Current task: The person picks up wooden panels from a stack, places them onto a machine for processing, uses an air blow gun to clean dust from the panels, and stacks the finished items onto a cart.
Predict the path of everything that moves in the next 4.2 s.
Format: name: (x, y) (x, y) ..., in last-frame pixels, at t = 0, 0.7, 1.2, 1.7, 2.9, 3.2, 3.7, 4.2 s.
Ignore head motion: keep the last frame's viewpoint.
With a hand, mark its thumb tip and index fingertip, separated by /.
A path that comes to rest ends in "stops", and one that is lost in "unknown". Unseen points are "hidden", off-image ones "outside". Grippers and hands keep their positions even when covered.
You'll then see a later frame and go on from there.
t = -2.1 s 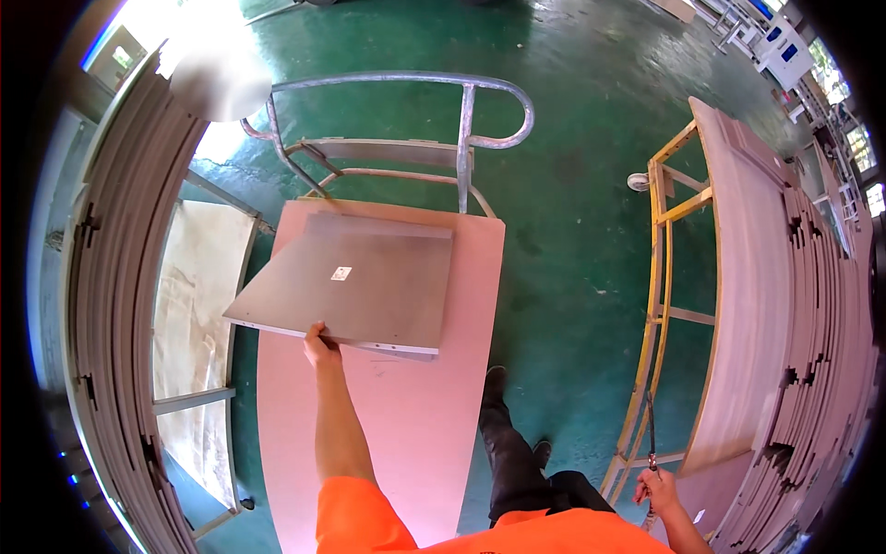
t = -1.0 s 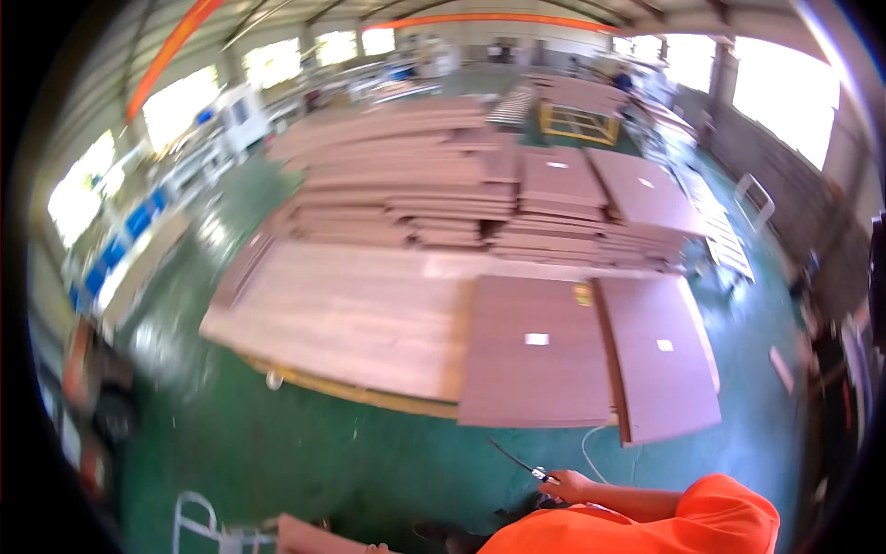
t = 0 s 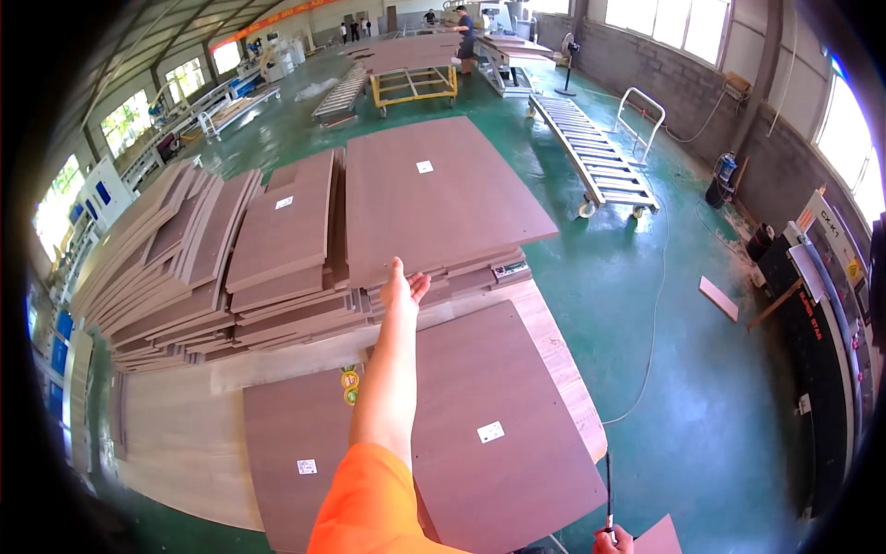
air blow gun: (611, 526) (675, 347) (633, 357) (654, 407) (809, 444) (820, 444) (841, 412) (850, 362)
long brown wooden panel: (436, 190) (460, 269) (461, 327) (490, 352) (786, 356) (816, 363) (830, 352) (831, 320)
left hand: (401, 257)/(408, 270) (447, 399)/(459, 408) (341, 488)/(374, 481) (372, 388)/(376, 395) (757, 315)/(749, 323) (800, 312)/(796, 322) (817, 312)/(812, 319) (816, 290)/(813, 296)
right hand: (606, 535)/(603, 541) (664, 352)/(661, 363) (622, 378)/(618, 367) (640, 429)/(637, 419) (811, 445)/(801, 454) (822, 442)/(811, 447) (841, 410)/(837, 415) (850, 362)/(848, 364)

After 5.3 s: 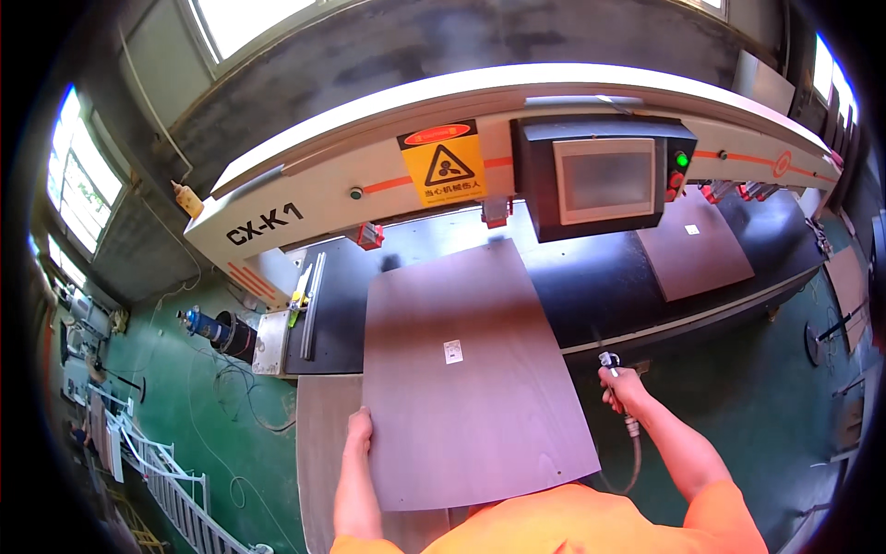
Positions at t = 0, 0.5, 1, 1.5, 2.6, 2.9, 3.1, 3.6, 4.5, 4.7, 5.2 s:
air blow gun: (609, 364) (546, 367) (520, 363) (490, 328) (671, 389) (726, 428) (752, 423) (783, 357) (747, 280) (749, 279) (752, 288)
long brown wooden panel: (461, 367) (442, 335) (434, 318) (431, 311) (447, 312) (461, 329) stops
square brown wooden panel: (694, 241) (694, 241) (694, 241) (694, 241) (694, 241) (694, 241) (694, 241) (708, 243) (731, 251) (726, 247) (725, 241)
left hand: (367, 404)/(376, 412) (453, 449)/(444, 413) (465, 442)/(474, 402) (462, 431)/(470, 392) (481, 427)/(479, 389) (636, 386)/(636, 356) (666, 349)/(660, 323) (673, 307)/(663, 289) (713, 343)/(706, 318) (712, 339)/(702, 309) (694, 336)/(674, 306)
right hand: (600, 378)/(603, 393) (540, 381)/(548, 391) (519, 369)/(526, 385) (488, 332)/(490, 351) (670, 394)/(667, 409) (723, 437)/(717, 450) (751, 432)/(746, 438) (779, 362)/(774, 371) (752, 283)/(748, 282) (753, 281)/(749, 280) (754, 295)/(749, 287)

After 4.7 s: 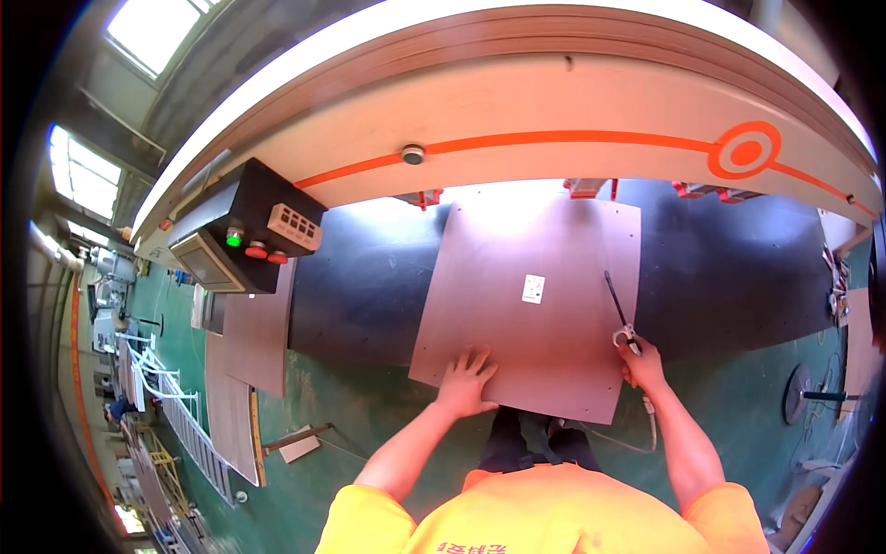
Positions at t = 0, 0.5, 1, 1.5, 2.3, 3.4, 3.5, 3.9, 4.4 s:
air blow gun: (629, 337) (626, 355) (610, 288) (625, 294) (611, 419) (393, 428) (382, 440) (404, 451) (405, 463)
square brown wooden panel: (530, 295) (531, 293) (513, 267) (509, 267) (502, 269) (519, 247) stops
left hand: (491, 404)/(490, 361) (453, 392)/(434, 347) (452, 363)/(427, 327) (480, 367)/(478, 318) (499, 362)/(512, 310) (428, 551)/outside (431, 537)/(432, 538) (404, 489)/(399, 483) (432, 501)/(426, 496)
right hand: (626, 347)/(634, 336) (618, 369)/(626, 348) (606, 300)/(608, 290) (620, 302)/(619, 314) (622, 423)/(617, 428) (393, 422)/(401, 439) (386, 435)/(395, 450) (404, 451)/(409, 460) (406, 462)/(415, 476)

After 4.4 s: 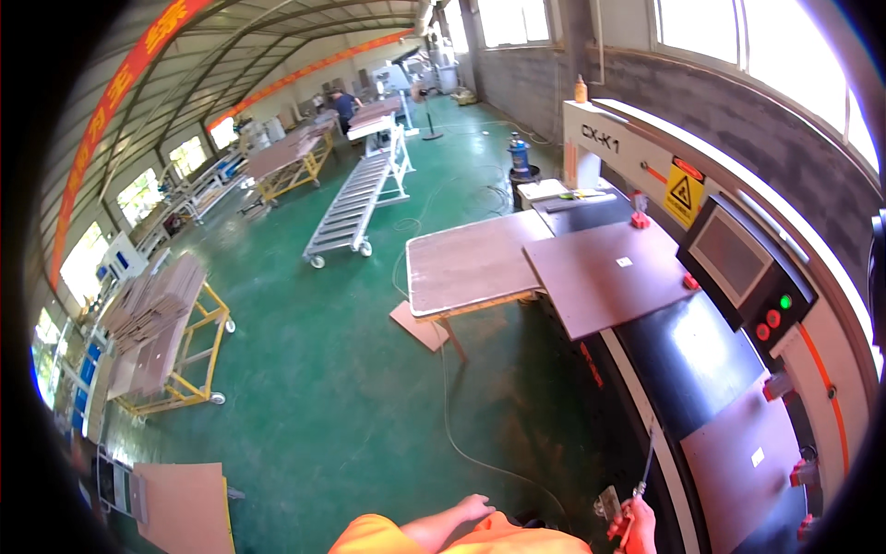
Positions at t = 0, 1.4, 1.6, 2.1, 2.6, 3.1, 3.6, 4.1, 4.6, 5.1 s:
air blow gun: (638, 493) outside outside (719, 542) (796, 453) (756, 515) (706, 534) (653, 413) (641, 386) (620, 339)
long brown wooden panel: (609, 270) (609, 270) (609, 270) (609, 270) (609, 270) (609, 270) (609, 270) (597, 270) (545, 280) (509, 294)
left hand: (497, 510)/(488, 499) (687, 492)/(714, 475) (686, 491)/(712, 478) (684, 491)/(706, 475) (683, 497)/(707, 483) (688, 497)/(709, 485) (639, 428)/(637, 419) (562, 340)/(553, 332) (486, 359)/(480, 367) (469, 391)/(467, 397)
right hand: (642, 493)/(626, 506) outside outside (717, 546)/outside (792, 458)/(777, 465) (754, 518)/(741, 524) (705, 535)/(691, 540) (650, 415)/(640, 428) (641, 381)/(633, 393) (618, 343)/(623, 350)

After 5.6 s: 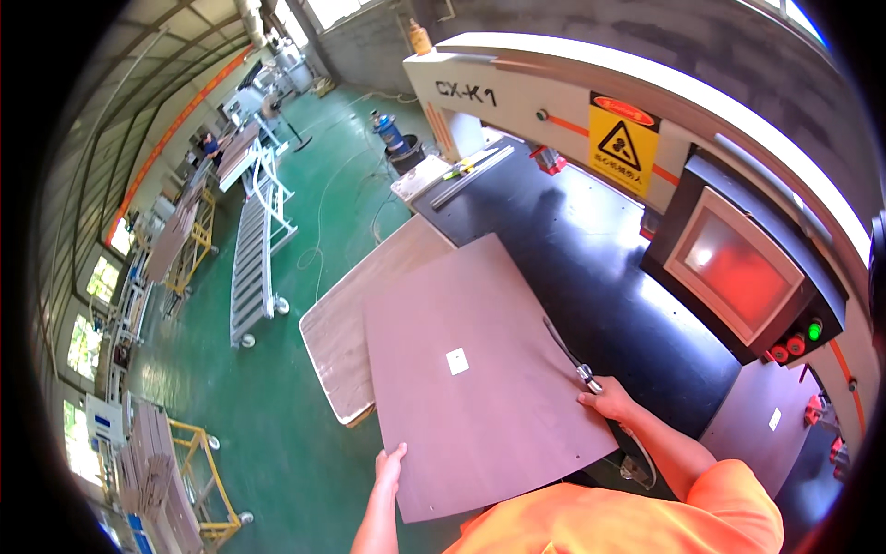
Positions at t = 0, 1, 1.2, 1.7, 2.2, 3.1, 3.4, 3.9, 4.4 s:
air blow gun: (587, 377) (646, 295) (598, 246) (609, 337) (581, 352) (626, 536) (594, 550) outside (600, 541)
long brown wooden panel: (464, 371) (538, 286) (540, 276) (544, 261) (539, 257) (552, 265) stops
left hand: (406, 446)/(404, 445) (454, 392)/(490, 364) (452, 375)/(488, 349) (462, 345)/(497, 320) (462, 335)/(497, 309) (479, 351)/(515, 320) (483, 353)/(521, 322) stops
right hand: (582, 401)/(593, 399) (635, 288)/(631, 309) (588, 243)/(586, 264) (603, 335)/(598, 351) (575, 355)/(574, 364) (624, 536)/(609, 531) (587, 551)/(575, 548) outside/(577, 551) (594, 541)/(582, 538)

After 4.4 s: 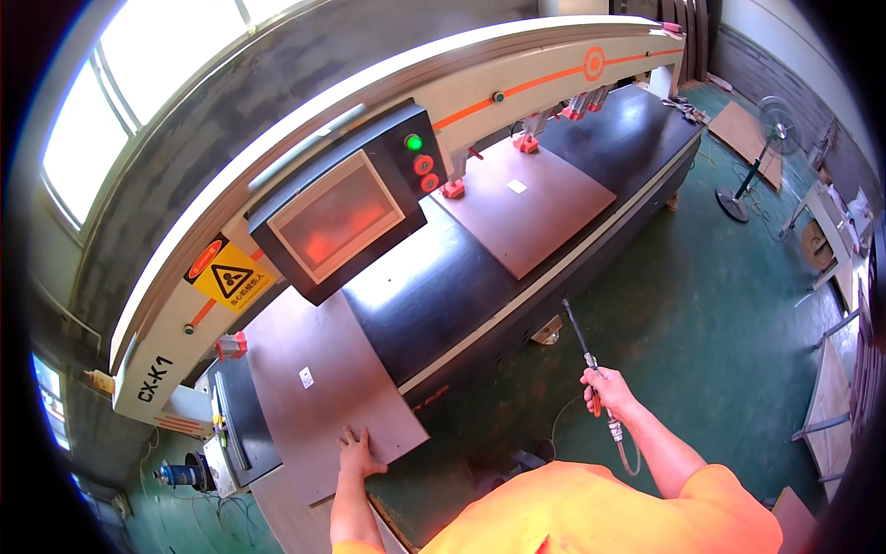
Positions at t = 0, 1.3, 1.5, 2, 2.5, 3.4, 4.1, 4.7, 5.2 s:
air blow gun: (591, 364) (476, 361) (516, 370) (584, 394) (686, 317) (609, 211) (601, 146) (601, 146) hidden
square brown wooden panel: (523, 201) (523, 201) (523, 201) (523, 201) (523, 201) (551, 203) (567, 222) (685, 381) (791, 485)
left hand: (386, 470)/(365, 429) (336, 434)/(323, 416) (224, 349)/(227, 348) (209, 338)/(218, 334) (518, 303)/(505, 292) (576, 295)/(556, 301) (595, 309)/(600, 316) (749, 416)/(741, 412) (817, 448)/(809, 448)
right hand: (589, 371)/(587, 383) (485, 367)/(494, 383) (522, 373)/(523, 389) (585, 399)/(578, 412) (682, 325)/(672, 343) (615, 201)/(619, 206) (579, 186)/(579, 195) (616, 277)/(611, 286) (686, 480)/(672, 482)

